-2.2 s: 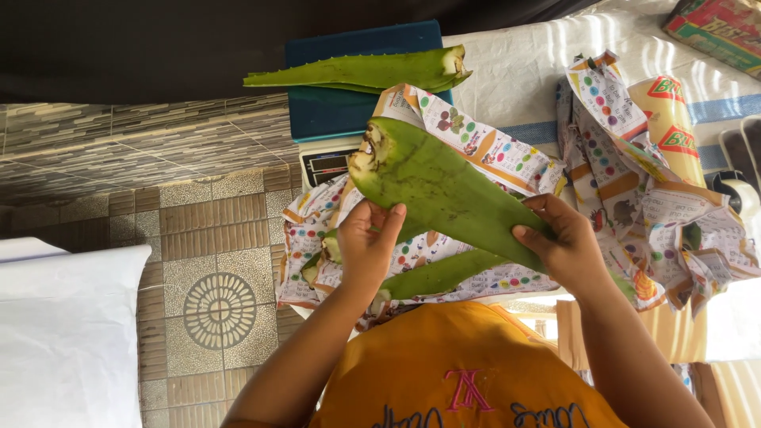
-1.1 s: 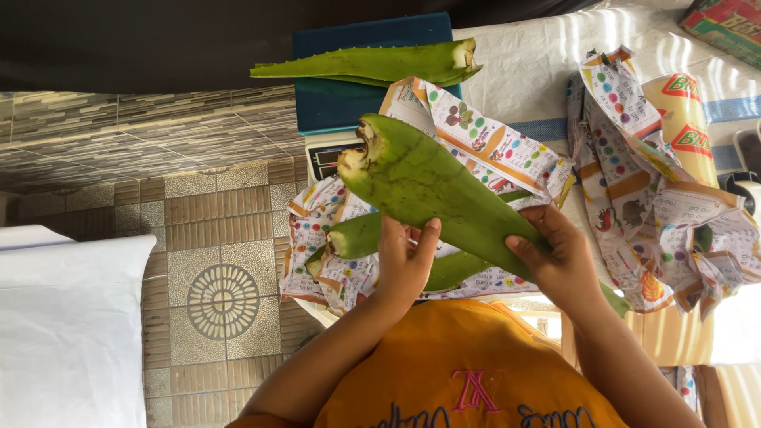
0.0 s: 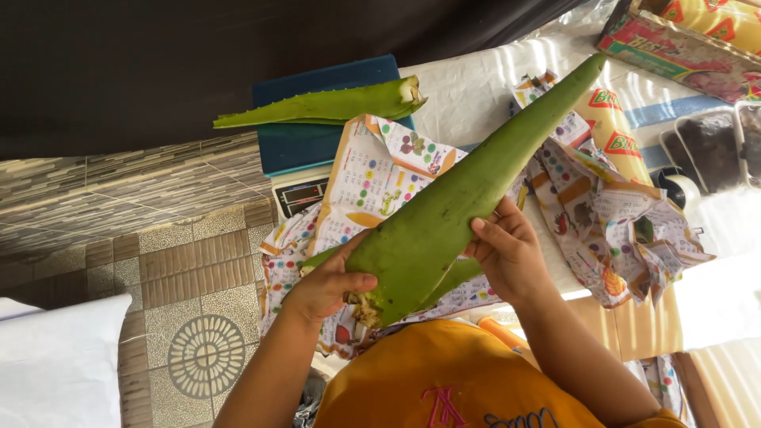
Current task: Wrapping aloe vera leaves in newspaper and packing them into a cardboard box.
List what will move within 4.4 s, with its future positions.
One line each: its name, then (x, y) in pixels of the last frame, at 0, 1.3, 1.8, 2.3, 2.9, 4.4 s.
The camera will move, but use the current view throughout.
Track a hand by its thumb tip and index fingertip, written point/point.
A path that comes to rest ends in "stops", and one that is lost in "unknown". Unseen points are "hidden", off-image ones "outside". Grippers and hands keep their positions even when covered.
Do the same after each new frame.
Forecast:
large broad aloe vera leaf: (458, 208) (484, 193) (481, 193) (476, 195) (433, 222) (525, 180)
left hand: (377, 284)/(380, 228) (20, 331)/(39, 327) unknown
right hand: (476, 222)/(472, 196) (487, 218)/(494, 189) (482, 222)/(489, 193) (465, 239)/(468, 207) (425, 271)/(422, 246) (518, 210)/(529, 192)

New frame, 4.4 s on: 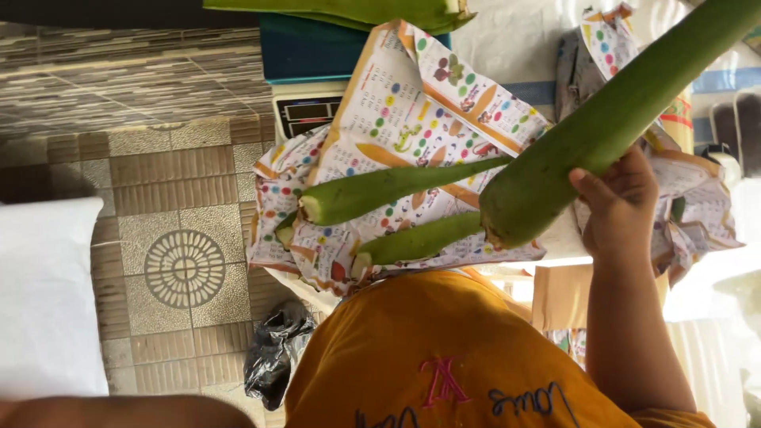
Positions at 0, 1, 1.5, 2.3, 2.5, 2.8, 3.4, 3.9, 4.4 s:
large broad aloe vera leaf: (594, 137) (488, 174) (466, 178) (465, 171) (435, 194) (462, 134) outside outside outside
left hand: outside (319, 249)/(320, 227) (356, 280)/(347, 237) (342, 261)/(340, 234) (349, 254)/(362, 251) (356, 245)/(345, 212) (272, 263)/(270, 246) (272, 273)/(272, 262) (294, 251)/(297, 237)
right hand: (575, 172)/(594, 153) (453, 209)/(476, 178) (462, 207)/(472, 169) (458, 204)/(468, 165) (450, 188)/(459, 168) (471, 134)/(489, 105) outside outside (481, 129)/(466, 126)

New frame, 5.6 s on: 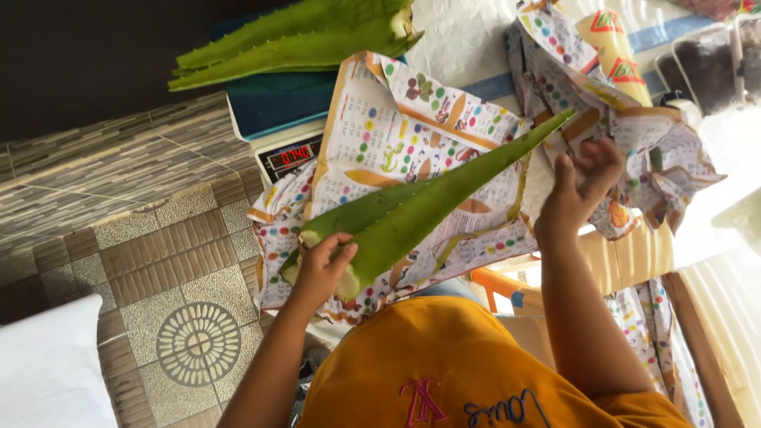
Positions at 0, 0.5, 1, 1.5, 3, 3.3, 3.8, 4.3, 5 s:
long smooth aloe vera leaf: (422, 216) (422, 210) (418, 209) (423, 211) (454, 242) (403, 203) (387, 205) stops
slender tapered aloe vera leaf: (375, 207) (375, 207) (375, 207) (375, 207) (375, 207) (375, 207) (375, 207) (463, 172) (467, 177)
colourful printed newspaper sheet: (410, 172) (410, 172) (410, 172) (410, 172) (410, 172) (410, 172) (410, 172) (414, 183) (426, 185)
left hand: (355, 252)/(357, 246) (332, 260)/(337, 259) (322, 259)/(327, 256) (327, 267)/(331, 265) (336, 289)/(300, 275) (327, 236)/(315, 233) (326, 234)/(307, 215) (346, 213)/(322, 187) (351, 201)/(343, 201)
right hand: (554, 152)/(588, 137) (514, 167)/(521, 150) (530, 163)/(527, 153) (536, 168)/(529, 162) (562, 191)/(554, 190) (513, 183)/(481, 175) (429, 185)/(443, 191) (419, 191)/(434, 192) (435, 183)/(439, 191)

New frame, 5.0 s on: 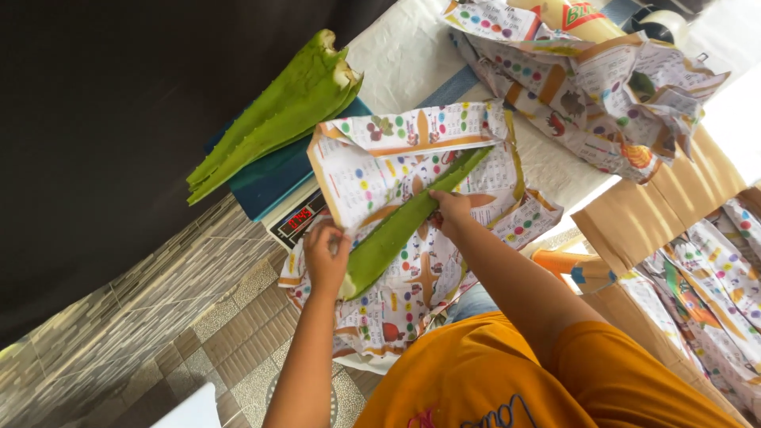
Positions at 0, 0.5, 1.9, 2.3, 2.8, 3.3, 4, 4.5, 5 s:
colourful printed newspaper sheet: (416, 196) (441, 230) (436, 222) (482, 155) (485, 102) (476, 116) (463, 165) stops
aloe vera leaf with dark spots: hidden hidden (392, 257) (392, 257) (388, 266) (373, 261) (386, 257) (406, 248) (416, 251)
left hand: (348, 237)/(341, 239) (398, 247)/(387, 232) (394, 241)/(412, 232) (286, 293)/(287, 291) (360, 337)/(355, 344) (340, 326)/(337, 327) (339, 337)/(333, 326) (339, 344)/(339, 345) (351, 356)/(351, 360)
right hand: (431, 190)/(440, 195) (498, 230)/(512, 216) (429, 228)/(441, 223) (470, 140)/(483, 110) (502, 142)/(521, 115) (482, 154)/(492, 110) (432, 215)/(403, 230) (425, 203)/(384, 202) (436, 203)/(389, 202)

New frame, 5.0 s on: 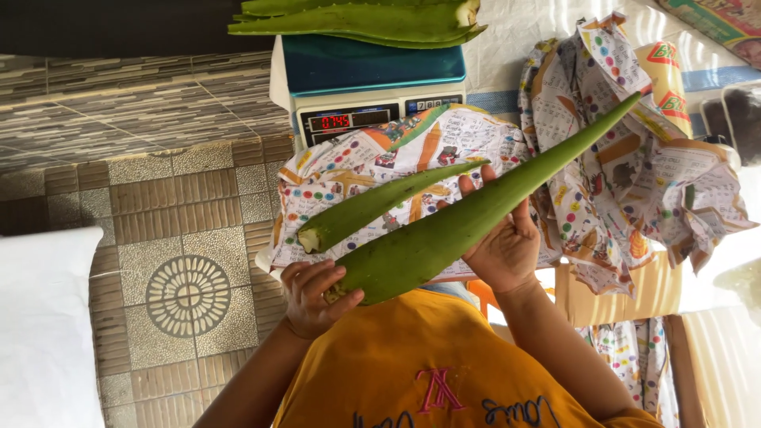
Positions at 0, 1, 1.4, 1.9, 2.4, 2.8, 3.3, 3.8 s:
aloe vera leaf with dark spots: (458, 226) (475, 234) (489, 239) (459, 217) (460, 211) (447, 234) (425, 235) (417, 229)
left hand: (356, 287)/(364, 291) (364, 302)/(373, 308) (367, 299)/(371, 302) (354, 265)/(357, 242) (360, 265)/(359, 248) (364, 278)/(370, 249) (321, 229)/(323, 209) (312, 226)/(311, 208)
right hand: (526, 196)/(488, 168) (537, 211)/(494, 185) (538, 228)/(502, 198) (516, 219)/(506, 196) (527, 213)/(514, 192) (490, 212)/(480, 213) (459, 225)/(457, 227) (450, 226)/(453, 223)

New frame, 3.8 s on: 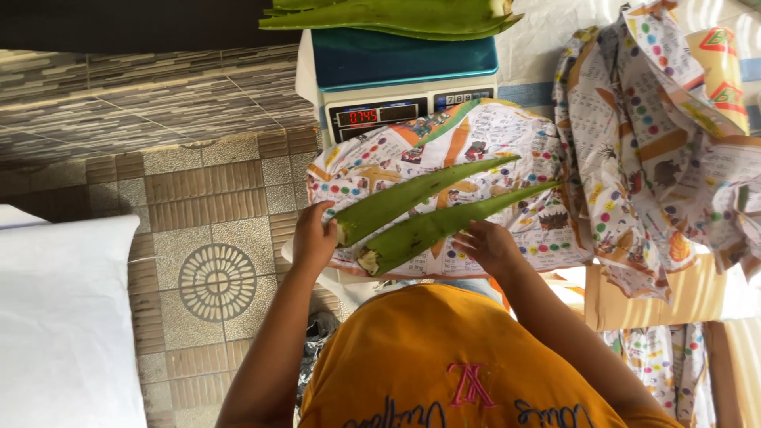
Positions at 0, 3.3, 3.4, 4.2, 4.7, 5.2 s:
aloe vera leaf with dark spots: (438, 226) (354, 236) stops
folded colourful newspaper sheet: hidden outside outside (464, 184) (419, 187) (410, 207)
left hand: (333, 221)/(332, 204) (611, 370)/(602, 319) (654, 376)/(641, 300) (391, 228)/(409, 184) (362, 209)/(368, 168) (355, 194)/(332, 193)
right hand: (472, 223)/(475, 219) (752, 407)/outside (720, 366)/(747, 327) (434, 188)/(419, 188) (428, 213)/(424, 210) (426, 232)/(423, 224)

